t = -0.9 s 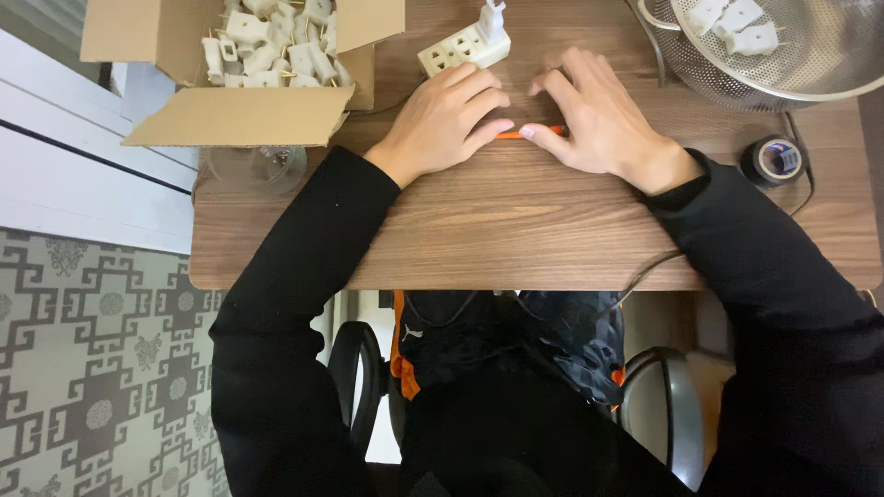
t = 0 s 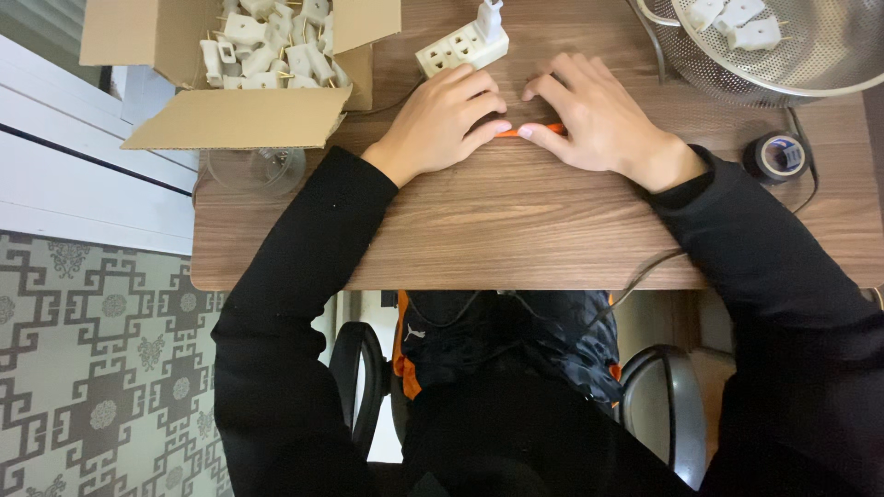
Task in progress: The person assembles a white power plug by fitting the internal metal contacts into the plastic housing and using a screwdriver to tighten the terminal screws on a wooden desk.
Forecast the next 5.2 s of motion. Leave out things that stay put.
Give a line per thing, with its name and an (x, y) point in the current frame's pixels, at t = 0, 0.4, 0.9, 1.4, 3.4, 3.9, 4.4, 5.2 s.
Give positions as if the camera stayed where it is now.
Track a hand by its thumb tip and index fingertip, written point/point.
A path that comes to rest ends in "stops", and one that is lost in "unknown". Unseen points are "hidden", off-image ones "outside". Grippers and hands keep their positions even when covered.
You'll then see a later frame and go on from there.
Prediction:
white power plug with cord: (489, 19) (489, 19) (489, 19) (489, 19) hidden hidden (508, 42) (496, 71)
left hand: (510, 123)/(498, 110) (510, 123)/(499, 111) (510, 124)/(498, 112) (496, 85)/(482, 91) (469, 69)/(451, 35) (470, 65)/(456, 24) (434, 38)/(439, 22) (495, 98)/(497, 51)

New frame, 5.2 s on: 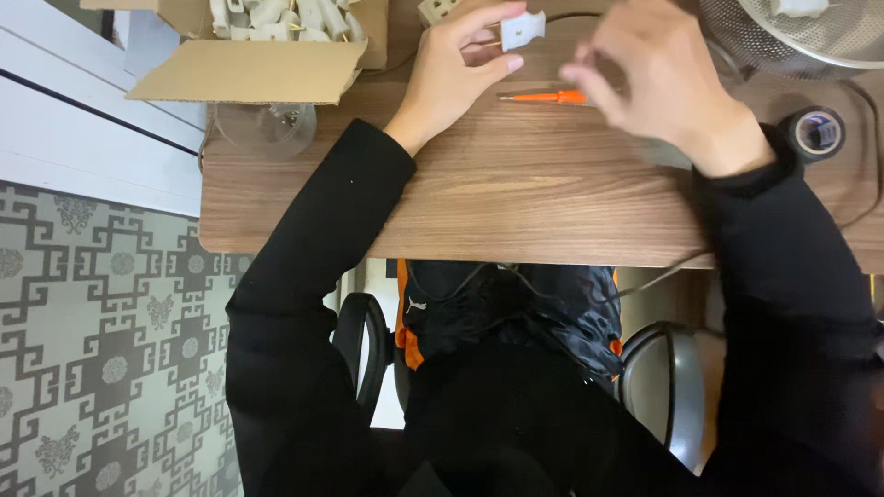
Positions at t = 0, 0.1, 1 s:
white power plug with cord: (522, 30) (522, 33) (537, 44)
orange tester screwdriver: (558, 97) (558, 97) (650, 45)
left hand: (519, 60)/(525, 7) (514, 60)/(524, 12) (528, 61)/(514, 55)
right hand: (560, 66)/(593, 68) (547, 116)/(566, 82) (631, 29)/(649, 60)

